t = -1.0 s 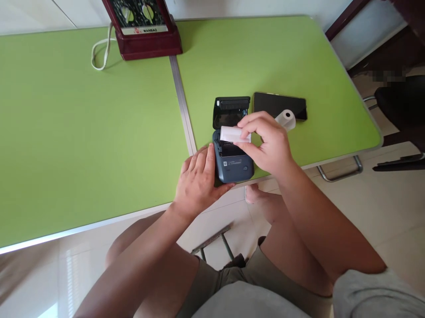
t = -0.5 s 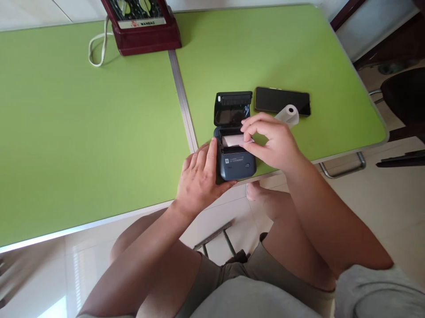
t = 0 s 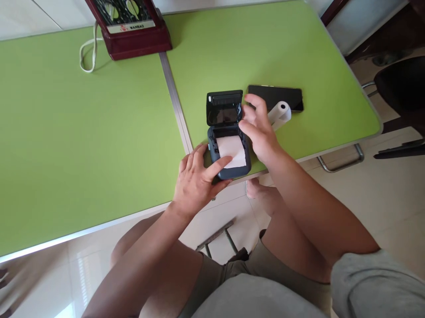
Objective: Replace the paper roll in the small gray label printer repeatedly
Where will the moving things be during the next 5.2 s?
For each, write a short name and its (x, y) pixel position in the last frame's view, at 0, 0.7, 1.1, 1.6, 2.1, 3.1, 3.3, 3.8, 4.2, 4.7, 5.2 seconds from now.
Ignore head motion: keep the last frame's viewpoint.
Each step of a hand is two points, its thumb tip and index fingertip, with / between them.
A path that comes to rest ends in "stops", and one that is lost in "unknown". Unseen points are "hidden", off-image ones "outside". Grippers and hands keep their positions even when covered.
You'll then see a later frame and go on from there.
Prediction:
white paper roll with wide black core: (229, 146) (233, 158) (233, 158) (233, 158) (233, 158) (228, 144) (228, 144) (275, 127) (263, 127) (256, 126) (256, 126)
left hand: (228, 176)/(229, 156) (228, 176)/(223, 145) (228, 176)/(219, 145) (230, 177)/(211, 142) (227, 178)/(211, 143) (232, 178)/(206, 143) (232, 178)/(206, 143) (226, 177)/(222, 147) (228, 179)/(223, 147) (228, 180)/(224, 151) (227, 179)/(223, 152)
right hand: (237, 119)/(239, 100) (233, 143)/(230, 127) (235, 138)/(231, 124) (243, 127)/(240, 125) (238, 150)/(240, 125) (235, 141)/(224, 136) (236, 139)/(227, 138) (276, 115)/(267, 114) (250, 132)/(256, 126) (261, 133)/(260, 113) (270, 121)/(271, 105)

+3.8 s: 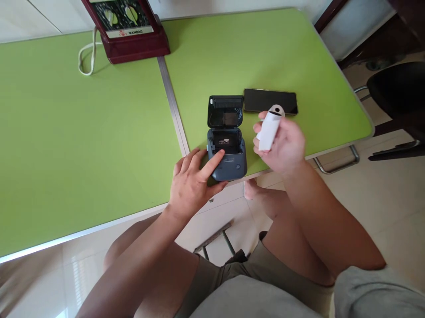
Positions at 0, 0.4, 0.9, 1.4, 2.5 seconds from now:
white paper roll with wide black core: (269, 131) (259, 130) (252, 129) (252, 129) hidden
white paper roll with narrow core: (277, 109) (277, 109) (277, 109) (274, 115) (221, 141)
left hand: (223, 179)/(219, 150) (225, 181)/(220, 150) (225, 182)/(221, 154) (224, 181)/(220, 154) (230, 185)/(217, 148)
right hand: (270, 119)/(262, 118) (246, 135)/(251, 129) (256, 136)/(255, 117) (265, 124)/(267, 109) (229, 139)/(212, 136)

